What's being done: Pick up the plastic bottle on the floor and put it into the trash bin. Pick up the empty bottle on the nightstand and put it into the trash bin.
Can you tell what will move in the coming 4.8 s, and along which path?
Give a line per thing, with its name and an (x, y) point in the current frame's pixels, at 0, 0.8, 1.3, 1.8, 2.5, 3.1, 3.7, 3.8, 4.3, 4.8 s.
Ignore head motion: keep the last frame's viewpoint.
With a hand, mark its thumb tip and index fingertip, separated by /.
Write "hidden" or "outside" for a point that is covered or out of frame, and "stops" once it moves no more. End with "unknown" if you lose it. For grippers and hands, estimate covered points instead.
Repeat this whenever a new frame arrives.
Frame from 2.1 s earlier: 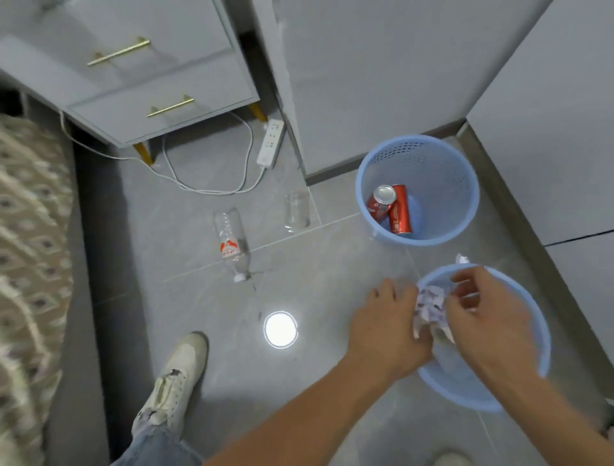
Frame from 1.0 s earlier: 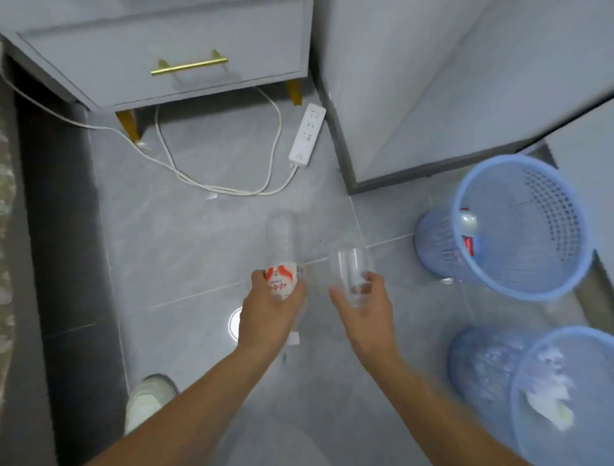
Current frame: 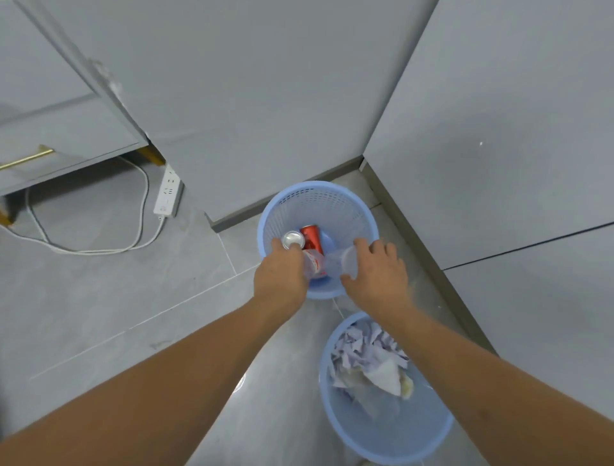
clear plastic bottle with red label: (312, 263) (333, 259) stops
clear plastic cup: (341, 262) hidden hidden hidden hidden hidden hidden hidden hidden (343, 226)
clear bottle with green cap: hidden outside outside outside outside hidden (166, 215) (211, 204) (282, 253) (283, 224)
lime green bottle with white cap: hidden outside outside outside outside outside (281, 303) (313, 270) (337, 230) (314, 243)
left hand: (303, 277)/(292, 252) outside unknown
right hand: (344, 275)/(357, 247) outside unknown

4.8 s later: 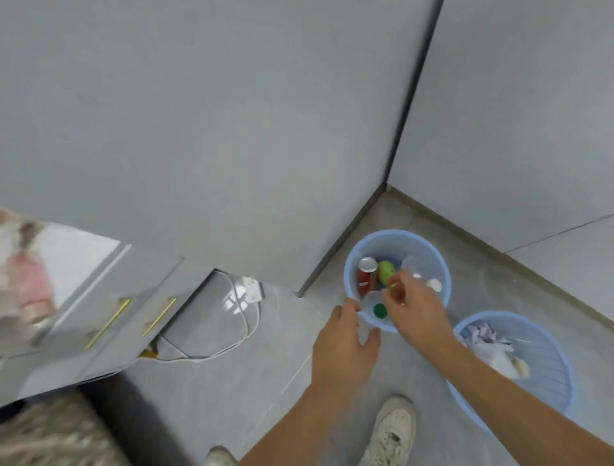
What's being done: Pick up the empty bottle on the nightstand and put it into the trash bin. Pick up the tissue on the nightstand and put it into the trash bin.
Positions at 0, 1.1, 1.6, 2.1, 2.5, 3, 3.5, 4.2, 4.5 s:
clear plastic bottle with red label: outside outside outside (59, 304) (289, 431) (422, 321) (424, 281) (408, 288) (408, 288)
small pink bottle: (31, 285) (31, 285) (32, 268) outside (200, 382) (365, 320) (383, 288) (388, 265) (388, 265)
left hand: (380, 326)/(367, 310) (14, 287)/(3, 273) (42, 302)/(42, 277) outside (166, 455)/(196, 368) (380, 324)/(376, 327) (396, 290)/(384, 287) (297, 354)/(299, 358) (33, 407)/(32, 421)
right hand: (388, 290)/(388, 291) outside outside outside/(7, 300) (259, 462)/(279, 449) (446, 351)/(467, 352) (431, 300)/(446, 297) (337, 361)/(331, 357) (98, 424)/(72, 411)

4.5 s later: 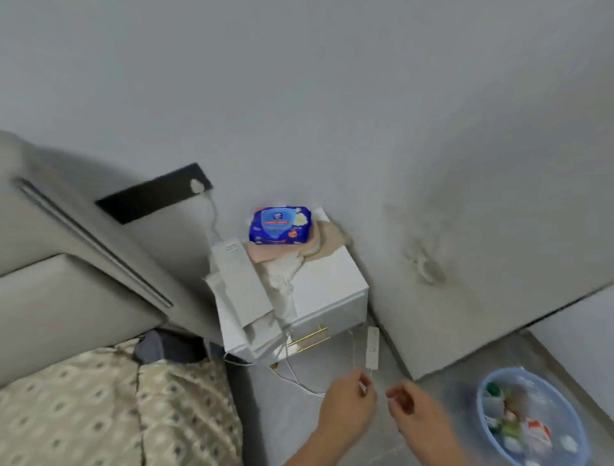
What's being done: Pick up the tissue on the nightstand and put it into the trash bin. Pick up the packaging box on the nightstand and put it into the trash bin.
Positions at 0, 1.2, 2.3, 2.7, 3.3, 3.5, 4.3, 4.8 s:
white tissue: (282, 277) (279, 282) (355, 337) outside outside outside outside outside
left hand: (373, 385)/(372, 392) (296, 300)/(295, 287) (338, 354)/(343, 348) outside outside outside (462, 412)/(449, 413) (211, 333)/(205, 324)
right hand: (389, 412)/(386, 398) (296, 279)/(283, 274) (398, 364)/(394, 371) outside outside outside (438, 434)/(427, 435) (240, 313)/(248, 293)

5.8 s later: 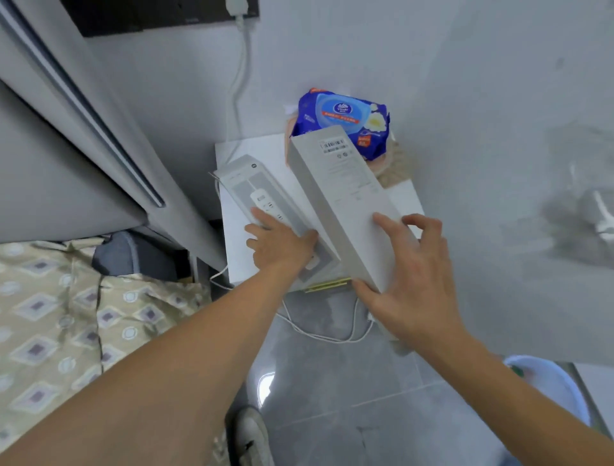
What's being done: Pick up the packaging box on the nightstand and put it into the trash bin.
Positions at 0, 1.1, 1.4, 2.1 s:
long white packaging box: (353, 216) outside outside outside
gray power strip box: (274, 219) outside outside outside
left hand: (316, 230)/(253, 210) outside outside outside
right hand: (358, 283)/(381, 218) outside outside outside

